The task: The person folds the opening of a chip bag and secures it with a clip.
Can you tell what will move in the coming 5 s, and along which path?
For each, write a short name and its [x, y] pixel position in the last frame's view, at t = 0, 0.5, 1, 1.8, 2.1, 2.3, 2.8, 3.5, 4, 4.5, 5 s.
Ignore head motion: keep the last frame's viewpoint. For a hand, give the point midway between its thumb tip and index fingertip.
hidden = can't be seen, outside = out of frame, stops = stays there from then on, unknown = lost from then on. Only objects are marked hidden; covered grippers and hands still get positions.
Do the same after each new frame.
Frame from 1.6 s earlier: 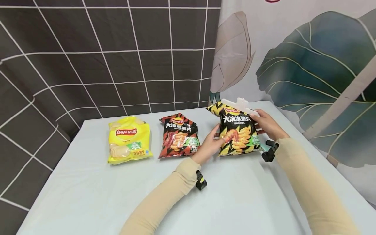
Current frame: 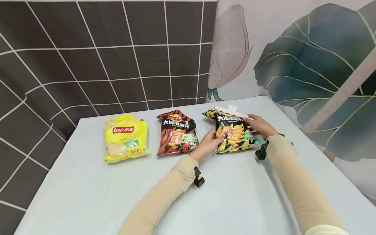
left hand: [222, 131] [221, 132] [220, 132] [207, 129] unknown
right hand: [249, 115] [250, 116] [252, 112] [242, 103] [236, 104] [232, 105] [216, 112] [208, 119] [204, 123] [199, 126] [196, 127]

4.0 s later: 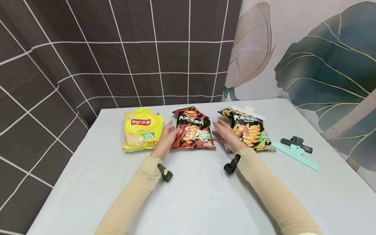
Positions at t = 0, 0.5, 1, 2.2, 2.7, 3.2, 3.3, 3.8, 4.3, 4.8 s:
left hand: [178, 124] [179, 124] [180, 124] [181, 124] [181, 124] [181, 124] [181, 124] [181, 124] [183, 125] [186, 128]
right hand: [219, 121] [214, 123] [211, 125] [210, 123] [210, 123] [211, 124] [212, 124] [212, 124] [213, 127] [217, 130]

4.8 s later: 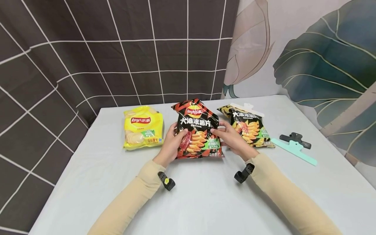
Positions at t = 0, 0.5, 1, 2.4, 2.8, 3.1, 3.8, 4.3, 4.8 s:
red and black chip bag: [197, 131] [200, 134] [203, 138] [204, 143] stops
left hand: [186, 125] [190, 127] [192, 132] [195, 140] [188, 129] [186, 118] [201, 113] [208, 115] [208, 116]
right hand: [216, 127] [221, 131] [224, 135] [225, 143] [226, 144] [225, 144] [226, 143] [227, 141] [231, 143]

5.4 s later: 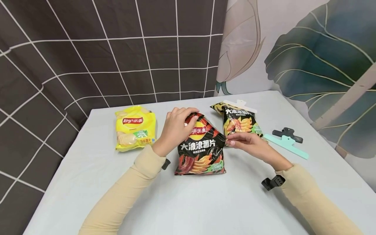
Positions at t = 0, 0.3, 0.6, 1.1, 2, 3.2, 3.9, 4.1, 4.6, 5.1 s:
left hand: [201, 114] [202, 116] [203, 117] [204, 118] [201, 123] stops
right hand: [231, 142] [228, 140] [224, 140] [224, 140] [223, 142] [222, 142] [236, 139] [244, 136] [263, 128] [278, 130]

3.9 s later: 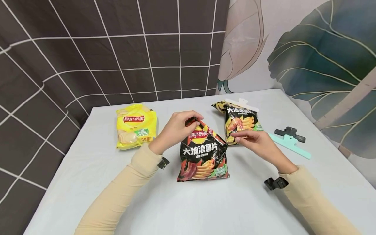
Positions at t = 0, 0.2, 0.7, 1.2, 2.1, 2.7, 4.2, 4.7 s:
mint green bag clip: [290, 144] [290, 144] [290, 144] [290, 144] [290, 144] [286, 145] hidden [261, 131]
right hand: [238, 138] [246, 135] [265, 128] [280, 129] [289, 136] [289, 139] unknown

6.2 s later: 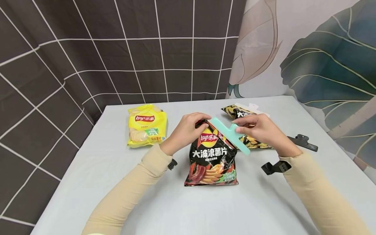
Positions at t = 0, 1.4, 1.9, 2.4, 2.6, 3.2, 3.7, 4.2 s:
mint green bag clip: [231, 134] [222, 136] [222, 137] stops
left hand: [213, 122] [209, 121] [210, 122] [202, 121] [196, 119] [196, 131] [199, 138] [199, 138]
right hand: [237, 127] [229, 128] [228, 128] [228, 128] [228, 128] [229, 128] [232, 136] [232, 155]

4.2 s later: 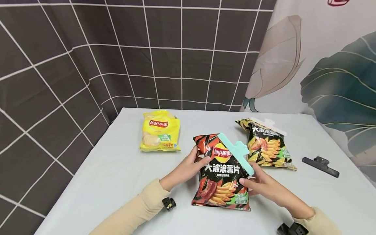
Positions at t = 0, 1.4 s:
red and black chip bag: [222, 171] [220, 142]
mint green bag clip: [237, 153] [234, 124]
left hand: [212, 150] [209, 132]
right hand: [244, 170] [241, 136]

